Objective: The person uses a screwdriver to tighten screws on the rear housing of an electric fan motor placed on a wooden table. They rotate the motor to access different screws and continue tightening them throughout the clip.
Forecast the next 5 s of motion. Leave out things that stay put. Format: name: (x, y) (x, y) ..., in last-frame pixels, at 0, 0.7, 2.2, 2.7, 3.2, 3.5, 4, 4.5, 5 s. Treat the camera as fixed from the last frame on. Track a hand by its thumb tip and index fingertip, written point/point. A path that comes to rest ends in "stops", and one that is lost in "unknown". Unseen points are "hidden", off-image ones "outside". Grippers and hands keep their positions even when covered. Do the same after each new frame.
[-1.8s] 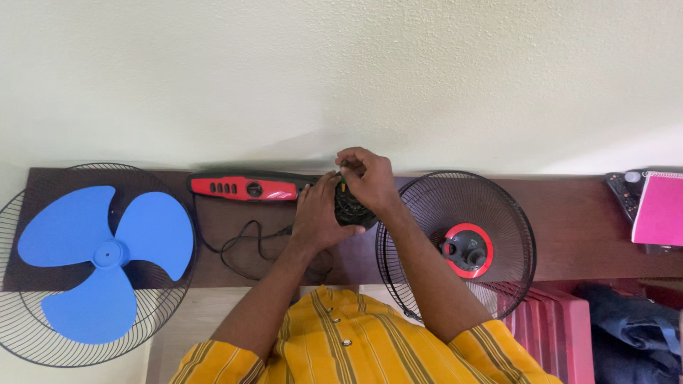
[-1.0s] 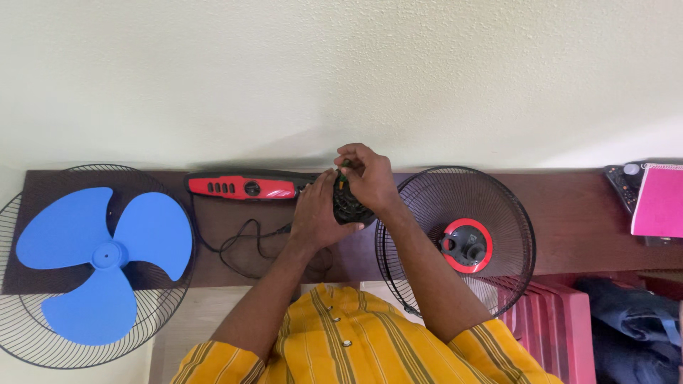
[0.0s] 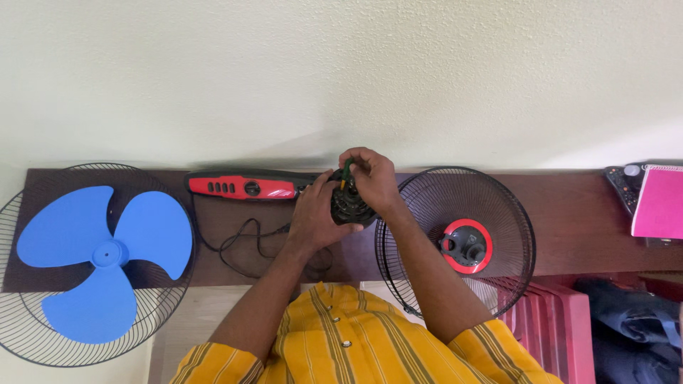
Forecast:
black and red fan motor with stand column: (293, 189) (295, 189) (293, 186) (300, 186) (308, 185) (309, 183) (307, 185) (301, 188) (300, 200)
small green and yellow screwdriver: (346, 175) (390, 177) hidden hidden hidden hidden hidden hidden hidden
left hand: (361, 231)/(337, 182) (360, 230)/(329, 170) (336, 225)/(325, 177) (347, 224)/(337, 176) (346, 211)/(341, 174) (347, 203)/(343, 184) (343, 203)/(347, 183) (337, 208)/(338, 190) (321, 219)/(327, 185)
right hand: (352, 166)/(343, 159) (371, 177)/(388, 178) (382, 176)/(386, 179) (397, 174)/(400, 175) (418, 175)/(419, 176) (421, 175)/(421, 178) (418, 177)/(420, 178) (410, 182)/(413, 187) (381, 215)/(392, 206)

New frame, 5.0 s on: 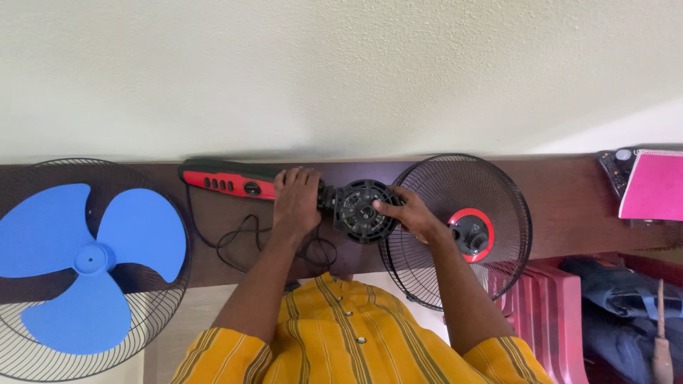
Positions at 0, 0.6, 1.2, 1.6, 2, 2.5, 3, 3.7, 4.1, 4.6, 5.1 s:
black and red fan motor with stand column: (290, 190) (298, 190) (304, 189) (307, 186) (308, 188) (309, 188) (306, 190) (305, 189) (304, 190) (293, 193) (291, 189)
small green and yellow screwdriver: hidden hidden (398, 204) (400, 199) (401, 201) (402, 202) (398, 213) (394, 217) (402, 211) (364, 208) (319, 204)
left hand: (313, 209)/(319, 174) (289, 187)/(305, 197) (294, 184)/(314, 185) (296, 180)/(321, 179) (301, 183)/(325, 188) (305, 184)/(325, 191) (310, 192)/(321, 204) (321, 197)/(326, 208) (319, 187)/(324, 200) (310, 189)/(319, 202) (310, 188)/(317, 205)
right hand: (375, 204)/(384, 194) (378, 211)/(388, 194) (375, 224)/(383, 181) (379, 223)/(384, 172) (380, 227)/(386, 174) (381, 227)/(390, 172) (376, 237)/(394, 177) (373, 232)/(396, 200) (378, 215)/(396, 203) (357, 176)/(350, 168) (320, 197)/(318, 186)

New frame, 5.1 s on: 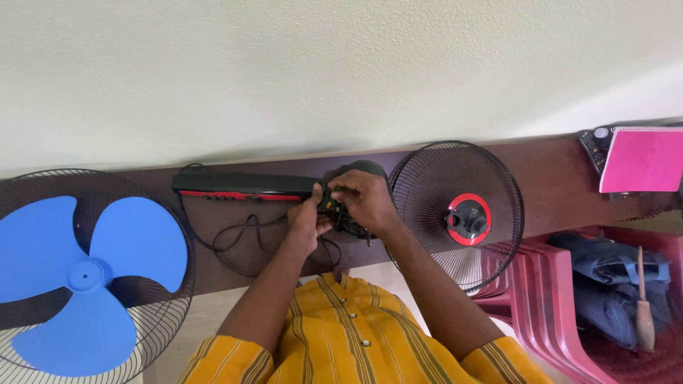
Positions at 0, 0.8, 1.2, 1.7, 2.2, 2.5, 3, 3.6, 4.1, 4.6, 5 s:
small green and yellow screwdriver: (333, 203) (325, 206) (320, 197) (321, 209) (319, 204) (318, 203) (324, 199) (320, 201) stops
right hand: (333, 195)/(331, 184) (328, 205)/(318, 197) (317, 199)/(315, 188) (319, 199)/(316, 196) (316, 196)/(312, 177) (319, 196)/(316, 183) (316, 200)/(312, 184) (305, 201)/(299, 192) (313, 195)/(304, 187) (317, 190)/(307, 182) (317, 186)/(305, 179)

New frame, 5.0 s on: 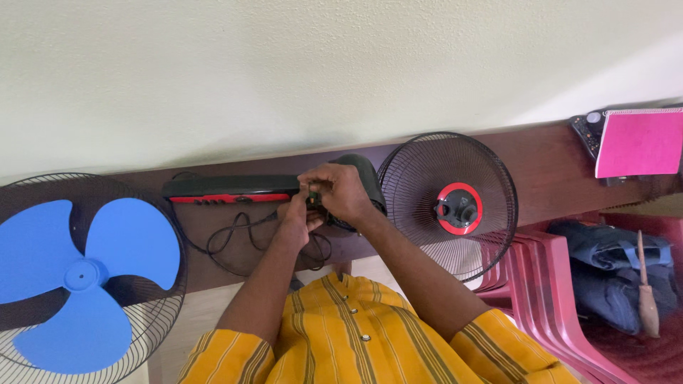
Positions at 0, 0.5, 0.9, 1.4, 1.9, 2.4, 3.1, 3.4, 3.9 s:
right hand: (313, 184)/(301, 176) (307, 182)/(303, 164) (306, 186)/(306, 179) (303, 191)/(300, 186) (302, 193)/(295, 184) (302, 196)/(297, 187) (318, 192)/(309, 184) (308, 201)/(302, 191) (303, 204)/(304, 194)

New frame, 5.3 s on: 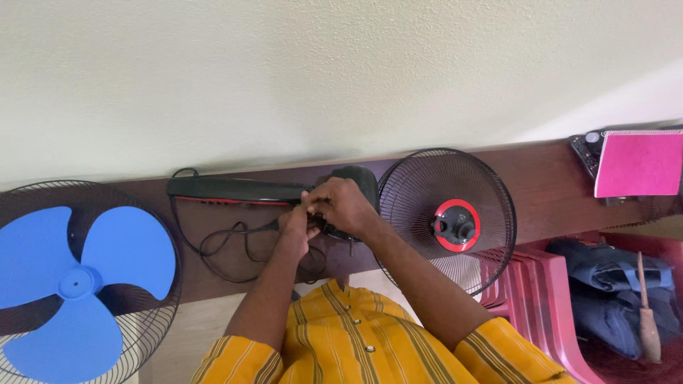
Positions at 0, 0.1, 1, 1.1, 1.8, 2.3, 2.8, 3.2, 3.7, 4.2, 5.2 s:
small green and yellow screwdriver: (315, 209) (315, 210) (332, 205) (334, 206) (324, 212) (317, 216) (309, 216) (310, 222) (311, 229) stops
left hand: (307, 194)/(314, 208) (308, 195)/(313, 205) (308, 199)/(313, 208) (306, 199)/(312, 206) (301, 217)/(306, 216) stops
right hand: (312, 206)/(308, 201) (317, 204)/(306, 195) (341, 185)/(340, 179) (348, 182)/(345, 181) (368, 185)/(374, 180) (317, 199)/(321, 193) (308, 212)/(308, 202) (311, 230)/(306, 224) (318, 239)/(315, 237) (316, 240)/(314, 239) (314, 231)/(310, 220)

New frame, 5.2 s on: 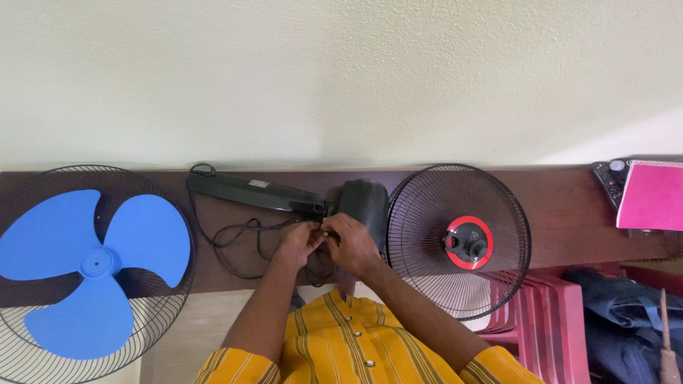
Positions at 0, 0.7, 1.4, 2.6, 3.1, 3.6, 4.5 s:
right hand: (329, 238)/(326, 227) (332, 228)/(327, 221) (321, 242)/(323, 201) (325, 251)/(329, 244) (322, 255)/(325, 247) (322, 259)/(329, 258) (318, 252)/(321, 243)

